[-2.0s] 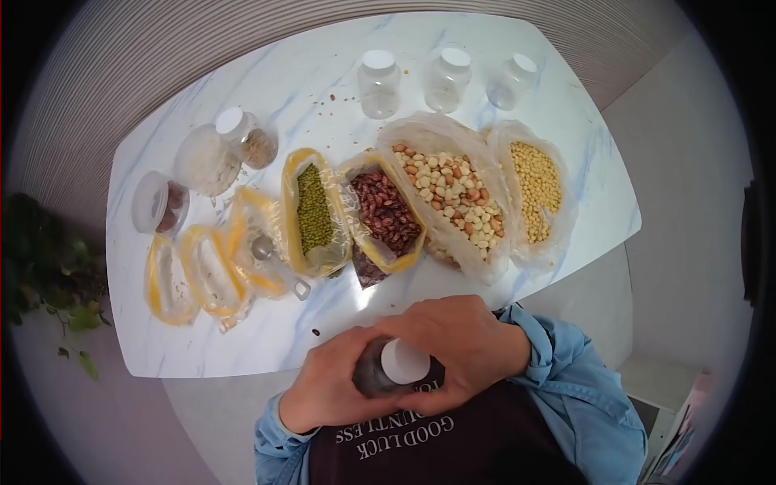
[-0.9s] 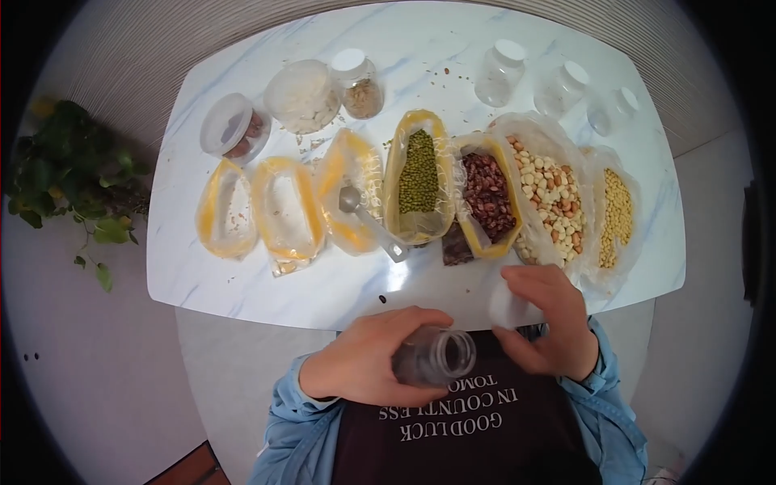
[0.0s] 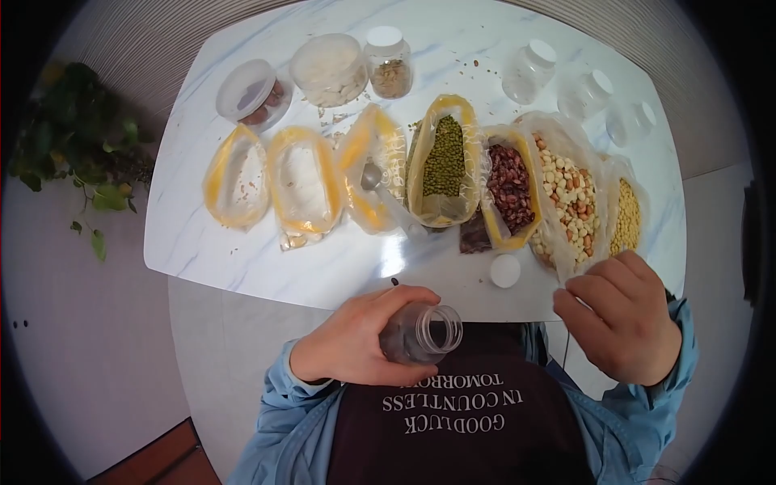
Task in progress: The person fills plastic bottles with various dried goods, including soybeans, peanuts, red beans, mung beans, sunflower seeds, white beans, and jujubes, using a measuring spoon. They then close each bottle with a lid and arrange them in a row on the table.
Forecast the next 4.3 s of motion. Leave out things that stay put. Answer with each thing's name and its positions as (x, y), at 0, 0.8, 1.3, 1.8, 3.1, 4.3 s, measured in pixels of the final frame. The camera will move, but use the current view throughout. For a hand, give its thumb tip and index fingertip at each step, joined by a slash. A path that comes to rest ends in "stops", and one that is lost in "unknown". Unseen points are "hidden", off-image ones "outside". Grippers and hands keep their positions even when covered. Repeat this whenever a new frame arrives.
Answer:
clear plastic bottle: (418, 335) (414, 329) (420, 318) (379, 301) (335, 245) (395, 281)
metal measuring spoon: (390, 200) (385, 198) (453, 132) (436, 133) (536, 145) (464, 156)
nearly empty yellow-rimmed plastic bag: (373, 169) (373, 169) (380, 126) (371, 159) stops
left hand: (423, 371)/(435, 299) (424, 369)/(424, 296) (433, 356)/(430, 280) (399, 336)/(385, 250) (346, 236)/(359, 204) (436, 321)/(390, 222)
right hand: (579, 323)/(572, 300) (429, 242)/(433, 238) (525, 136)/(524, 131) (499, 131)/(500, 123) (605, 146)/(605, 142) (500, 151)/(493, 141)

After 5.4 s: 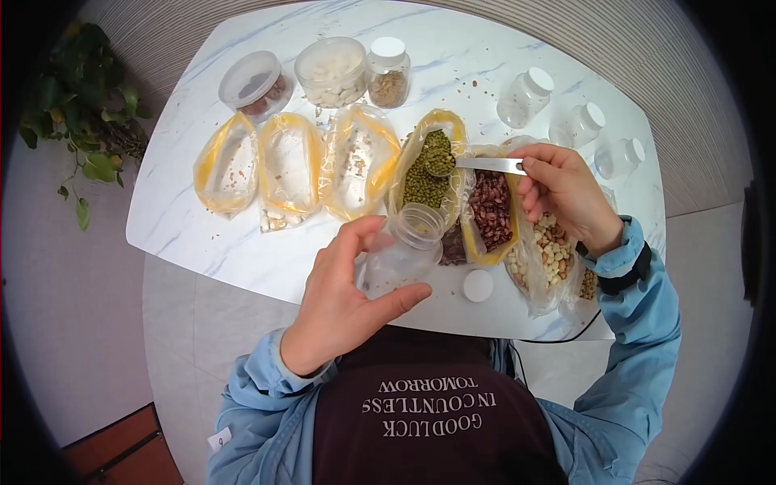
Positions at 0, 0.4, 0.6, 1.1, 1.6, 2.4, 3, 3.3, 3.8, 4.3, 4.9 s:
clear plastic bottle: (400, 251) (403, 249) (403, 249) (405, 247) (404, 252) (400, 260) (402, 253) (405, 249) (406, 248) (407, 257) (411, 264)
metal measuring spoon: (475, 162) (483, 173) (479, 191) (469, 220) (470, 160) (452, 177) (475, 167) (478, 183) (470, 222) (469, 169) (445, 193)
right hand: (526, 161)/(508, 161) (544, 163)/(524, 161) (545, 176)/(521, 176) (552, 254)/(531, 223) (529, 181)/(508, 154) (501, 165)/(485, 167) (529, 161)/(511, 163) (544, 170)/(520, 171) (547, 242)/(530, 214) (530, 203)/(510, 169) (490, 179)/(473, 180)

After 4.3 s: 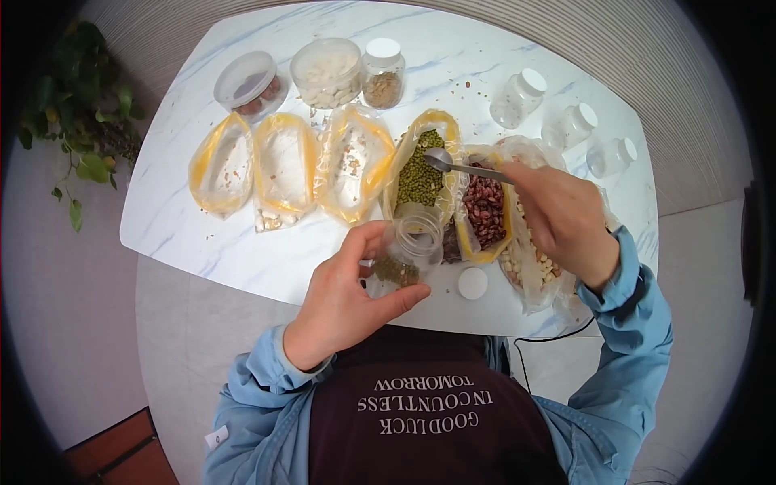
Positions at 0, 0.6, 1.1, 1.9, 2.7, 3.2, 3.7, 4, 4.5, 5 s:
clear plastic bottle: (403, 255) (407, 262) (402, 258) (403, 245) (408, 242) (401, 245) (336, 236) (292, 242) (240, 265) (284, 335)
metal measuring spoon: (464, 167) (440, 191) (461, 172) (476, 185) (470, 208) (489, 172) (480, 176) (477, 180) (463, 198) (340, 240)
left hand: (422, 292)/(391, 225) (422, 298)/(395, 224) (420, 295)/(390, 225) (425, 282)/(389, 222) (424, 281)/(389, 222) (417, 281)/(382, 224) (363, 271)/(313, 210) (318, 273)/(269, 215) (264, 294)/(221, 242) (294, 361)/(279, 321)
right hand: (524, 201)/(505, 167) (484, 178)/(467, 179) (513, 164)/(497, 165) (542, 170)/(520, 169) (552, 243)/(530, 220) (549, 174)/(533, 160) (540, 177)/(522, 165) (541, 178)/(523, 163) (536, 189)/(515, 175) (386, 232)/(363, 220)

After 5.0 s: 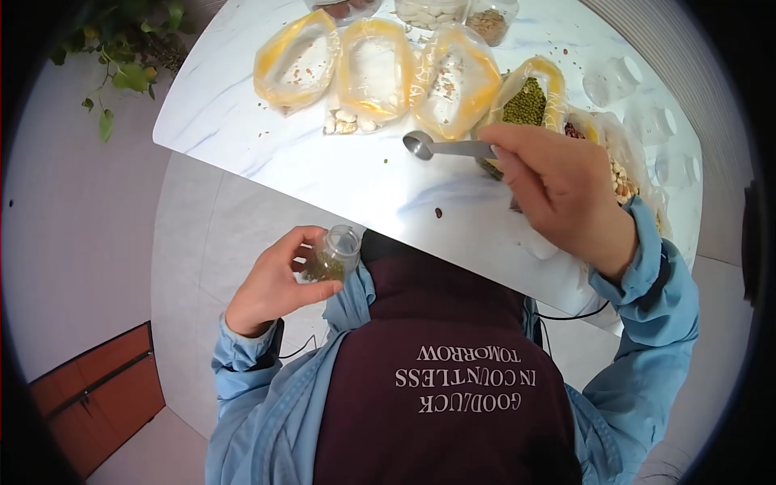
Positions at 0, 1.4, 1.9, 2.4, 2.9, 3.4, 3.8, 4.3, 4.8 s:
clear plastic bottle: (331, 256) (370, 248) (461, 178) (486, 148) (512, 106) (536, 98) (538, 96) (542, 94) (538, 73)
metal measuring spoon: (451, 148) (569, 104) (543, 116) (546, 122) (592, 102) (623, 78) (624, 77) (632, 88) (605, 96)
left hand: (337, 288)/(327, 240) (370, 292)/(364, 218) (460, 229)/(446, 147) (495, 202)/(468, 117) (508, 156)/(486, 67) (539, 147)/(505, 63) (545, 142)/(508, 61) (548, 141)/(514, 61) (544, 120)/(516, 47)
right hand: (507, 153)/(485, 132) (630, 114)/(615, 99) (583, 125)/(570, 106) (595, 121)/(577, 119) (647, 119)/(629, 110) (685, 104)/(665, 89) (689, 105)/(667, 86) (683, 153)/(686, 119) (645, 119)/(639, 97)

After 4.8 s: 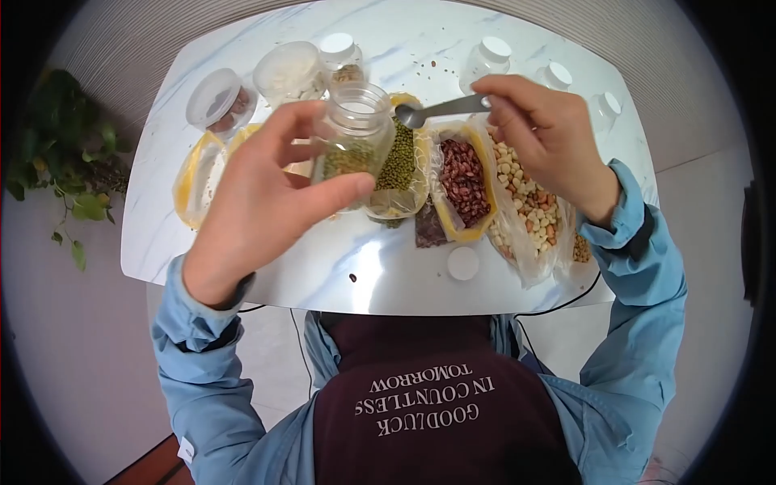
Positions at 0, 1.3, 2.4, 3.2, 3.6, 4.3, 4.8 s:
clear plastic bottle: (353, 138) (339, 131) (347, 142) (349, 141) (328, 140) (323, 147) (335, 156)
metal measuring spoon: (441, 109) (446, 119) (426, 95) (388, 113) (434, 114) (414, 165) (451, 118)
left hand: (365, 184)/(333, 119) (332, 170)/(325, 99) (348, 183)/(331, 117) (349, 185)/(332, 117) (328, 185)/(310, 115) (330, 190)/(306, 122) (339, 200)/(316, 132)
right hand: (496, 105)/(479, 87) (504, 101)/(486, 103) (497, 66)/(472, 67) (472, 167)/(427, 130) (492, 111)/(468, 87) (453, 140)/(438, 144) (511, 95)/(490, 97)

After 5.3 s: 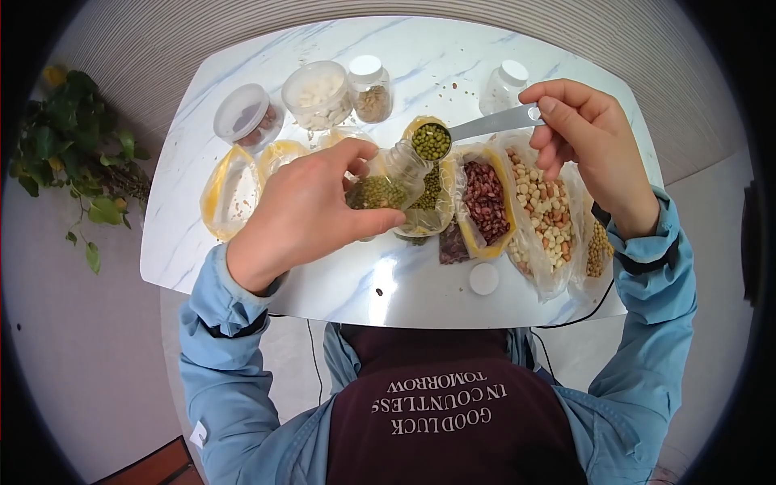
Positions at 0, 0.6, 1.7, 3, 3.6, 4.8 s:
clear plastic bottle: (388, 182) (391, 174) (365, 167) (388, 180) (392, 177) (360, 130)
metal measuring spoon: (475, 127) (452, 151) (433, 188) hidden (462, 127) (424, 149)
left hand: (392, 221)/(366, 156) (399, 219)/(367, 153) (374, 209)/(342, 149) (390, 222)/(364, 160) (396, 220)/(365, 157) (382, 183)/(339, 100)
right hand: (542, 101)/(518, 101) (533, 174)/(502, 150) (464, 174)/(451, 164) unknown

